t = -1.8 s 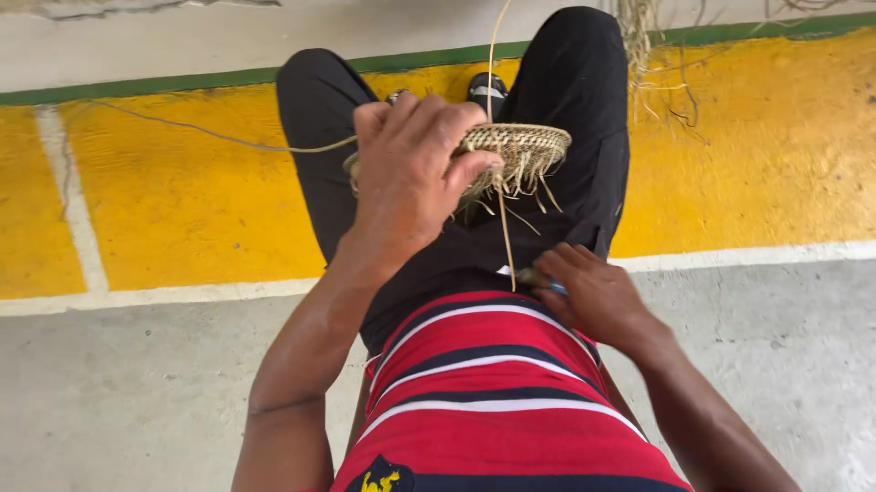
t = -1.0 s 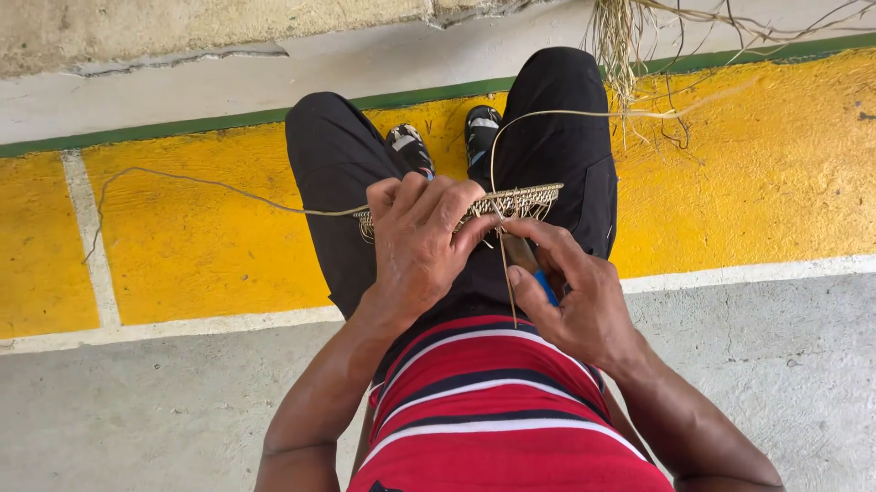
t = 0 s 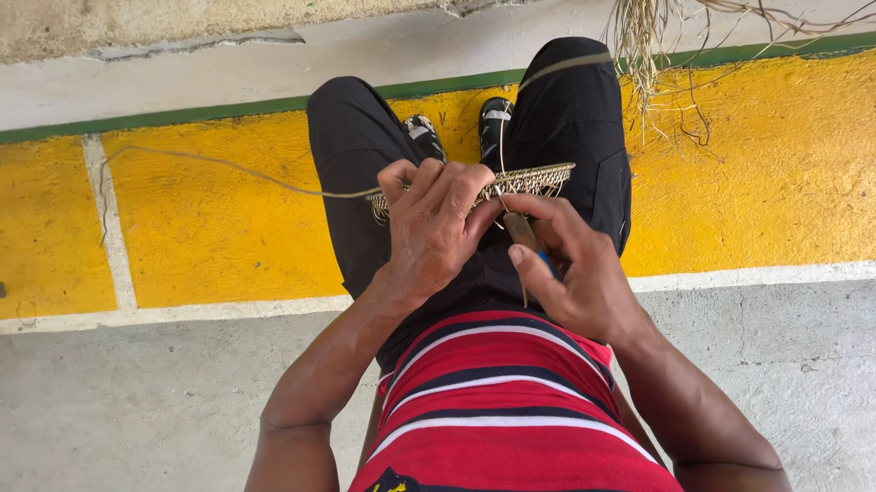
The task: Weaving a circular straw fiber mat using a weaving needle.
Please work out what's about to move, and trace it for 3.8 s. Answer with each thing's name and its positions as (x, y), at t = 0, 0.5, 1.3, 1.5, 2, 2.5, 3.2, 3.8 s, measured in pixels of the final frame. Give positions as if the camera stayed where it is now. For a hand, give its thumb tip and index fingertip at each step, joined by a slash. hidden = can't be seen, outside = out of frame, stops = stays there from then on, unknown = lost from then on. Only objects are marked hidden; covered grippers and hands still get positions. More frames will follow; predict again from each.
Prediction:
round woven straw mat: (474, 191) (473, 188) (466, 186) (464, 183) (466, 182) (465, 178) (469, 174) (477, 222)
blue-handled weaving needle: (530, 243) (529, 242) (522, 239) (515, 236) (517, 236) (510, 229) (517, 251) (546, 312)
thin pale straw weaving strand: (537, 75) (533, 77) (515, 77) (513, 70) (515, 69) (517, 64) (486, 111) (514, 130)
left hand: (502, 201)/(489, 175) (500, 195)/(485, 163) (492, 195)/(479, 160) (490, 194)/(479, 161) (490, 191)/(476, 160) (490, 184)/(476, 153) (497, 178)/(473, 148) (512, 231)/(501, 185)
right hand: (516, 252)/(510, 201) (516, 252)/(507, 192) (508, 247)/(495, 187) (503, 243)/(496, 187) (502, 245)/(490, 185) (500, 242)/(485, 179) (509, 274)/(497, 210) (603, 233)/(601, 223)

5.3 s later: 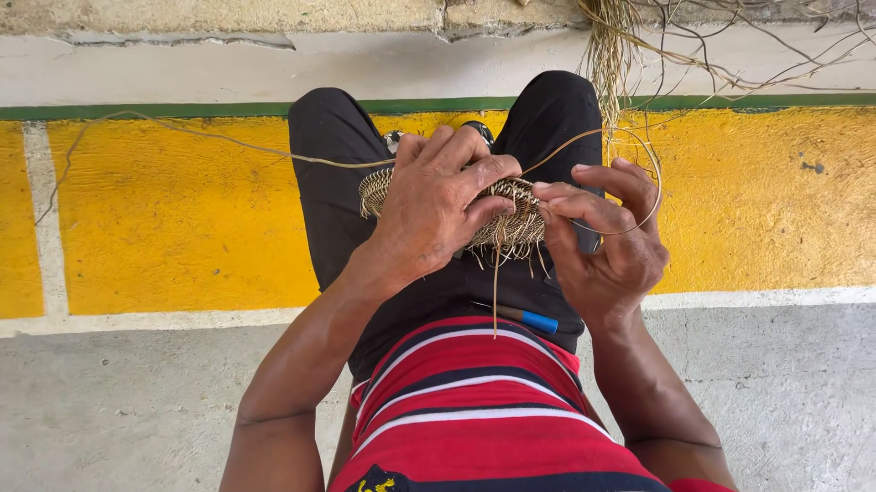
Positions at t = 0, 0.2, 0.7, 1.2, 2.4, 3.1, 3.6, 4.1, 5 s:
round woven straw mat: (468, 209) (467, 209) (469, 210) (480, 218) (484, 217) (473, 212) (473, 215) (474, 222) (478, 227)
thin pale straw weaving strand: (641, 141) (642, 140) (595, 146) (554, 326) (516, 97) (569, 93) (574, 126) (581, 129) (576, 160)
left hand: (512, 215)/(519, 169) (510, 216)/(522, 171) (507, 219)/(525, 176) (513, 236)/(525, 196) (520, 226)/(524, 191) (515, 216)/(512, 173) (511, 218)/(518, 175) (508, 226)/(519, 183) (516, 238)/(520, 198)
right hand: (544, 200)/(557, 203) (520, 204)/(534, 199) (513, 203)/(530, 196) (523, 187)/(507, 176) outside/(556, 20) (538, 201)/(560, 191) (510, 212)/(531, 207) (508, 216)/(534, 206) (499, 230)/(528, 217)

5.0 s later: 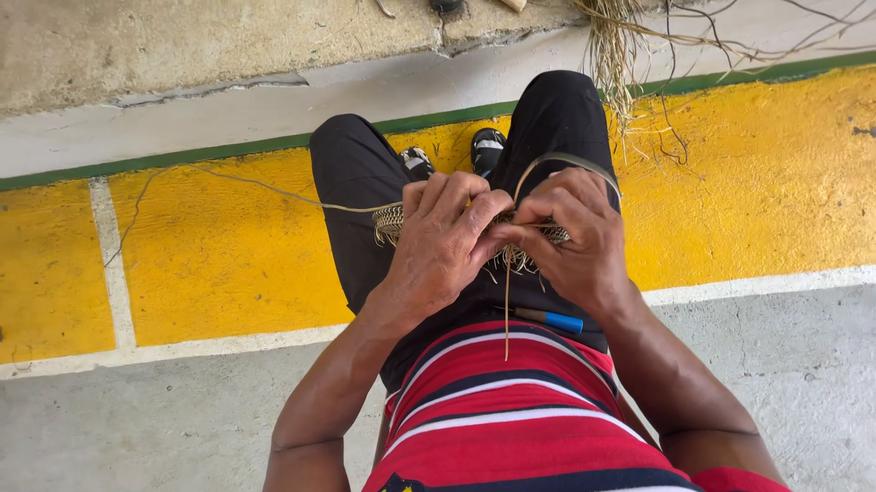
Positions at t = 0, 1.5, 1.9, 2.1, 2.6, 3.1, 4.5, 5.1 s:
thin pale straw weaving strand: (564, 157) (486, 122) (528, 97) (573, 71) (555, 128) (567, 147) (485, 131) (464, 152)
left hand: (515, 239)/(511, 200) (514, 244)/(503, 207) (505, 219)/(482, 167) (507, 216)/(489, 175) (503, 218)/(496, 176) (501, 224)/(504, 182) (517, 252)/(502, 213) (504, 237)/(488, 183)
right hand: (497, 233)/(523, 218) (490, 27)/(512, 60) unknown

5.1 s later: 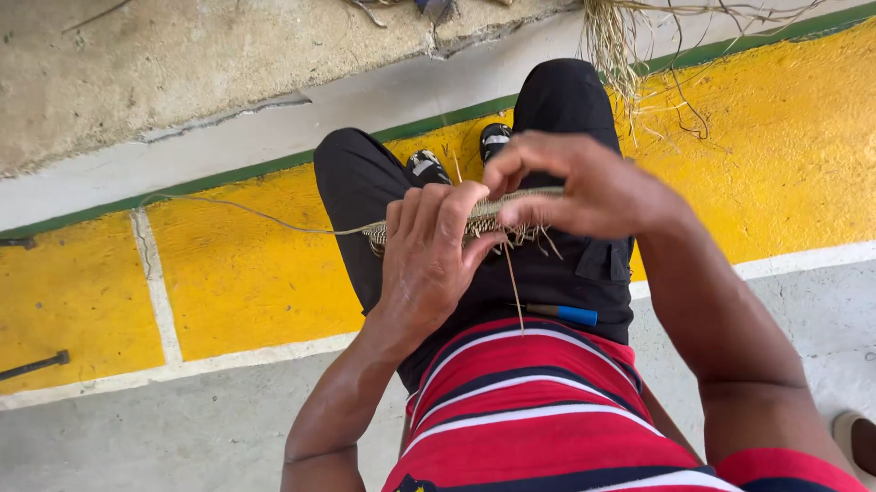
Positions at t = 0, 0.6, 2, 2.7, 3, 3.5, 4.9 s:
round woven straw mat: (468, 221) (461, 230) (456, 231) (453, 208) (451, 198) (446, 200) (455, 202)
thin pale straw weaving strand: (454, 159) (477, 164) (472, 164) (506, 114) (522, 156) (525, 112) (536, 250)
left hand: (502, 238)/(479, 187) (443, 284)/(427, 270) (472, 265)/(464, 244) (465, 195)/(460, 187) (459, 174)/(485, 157) (454, 185)/(483, 160) (452, 202)/(489, 177)
right hand: (501, 210)/(492, 180) (520, 265)/(505, 251) (513, 251)/(500, 241) (502, 150)/(503, 167) (679, 143)/(659, 135) (502, 195)/(513, 191) (496, 135)/(488, 129)

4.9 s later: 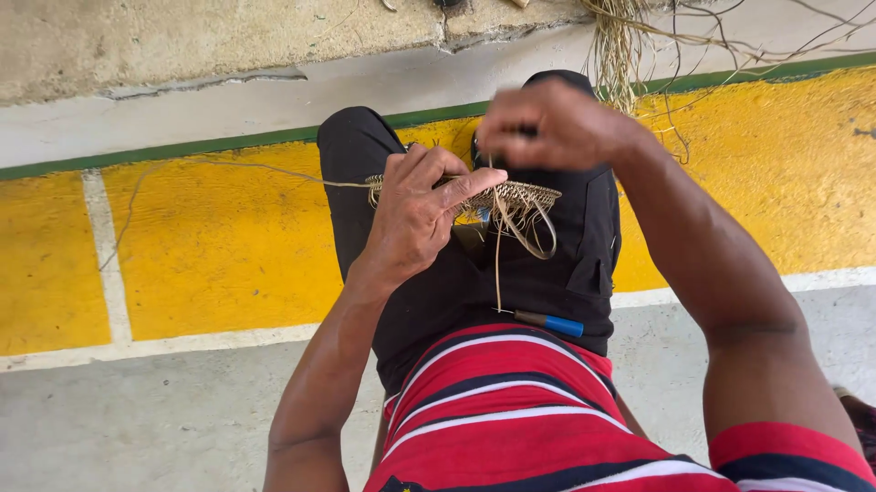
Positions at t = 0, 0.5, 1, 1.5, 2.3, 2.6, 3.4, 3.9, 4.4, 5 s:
thin pale straw weaving strand: (537, 254) (490, 145) (494, 119) (547, 99) (534, 124) (538, 121) (500, 119) (479, 119) (483, 103) (533, 110)
left hand: (461, 197)/(504, 174) (474, 188)/(505, 163) (477, 175)/(478, 167) (462, 170)/(487, 150) (458, 175)/(491, 151) (461, 173)/(490, 151) (464, 194)/(499, 172) (472, 189)/(501, 173) (466, 178)/(483, 160) (453, 180)/(480, 155)
right hand: (508, 136)/(501, 129) (474, 102)/(489, 121) (484, 32)/(507, 67) (519, 179)/(534, 163) (498, 180)/(514, 179) (494, 181)/(509, 176) (520, 83)/(509, 90) (468, 65)/(492, 86) (503, 7)/(499, 31) (497, 188)/(507, 179)

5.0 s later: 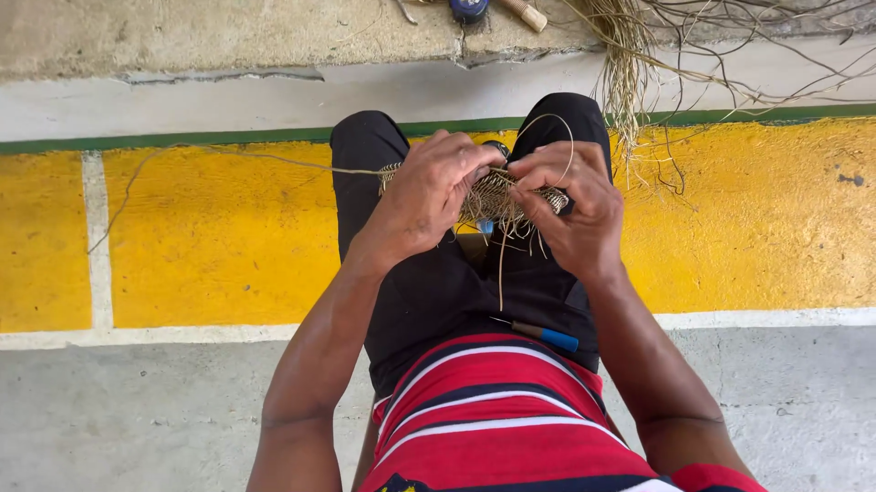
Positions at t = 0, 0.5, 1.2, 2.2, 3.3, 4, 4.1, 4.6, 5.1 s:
round woven straw mat: (475, 191) (467, 192) (476, 208) (485, 217) (475, 225) (470, 225) (473, 220) (470, 211) (469, 209)
thin pale straw weaving strand: (554, 116) (544, 140) (516, 138) (475, 159) (517, 141) (491, 144) (493, 143) (501, 129) (509, 125)
left hand: (469, 180)/(497, 157) (480, 178)/(501, 154) (475, 210)/(509, 187) (467, 249)/(483, 215) (459, 270)/(455, 247) (457, 268)/(429, 269) (460, 273)/(425, 277) (476, 248)/(438, 246) (466, 242)/(450, 222)
right hand: (511, 190)/(523, 182) (501, 190)/(510, 186) (538, 98)/(539, 99) (496, 157)/(518, 161) (513, 267)/(507, 250) (507, 271)/(497, 260) (505, 270)/(495, 259) (504, 246)/(499, 236) (507, 246)/(504, 228)

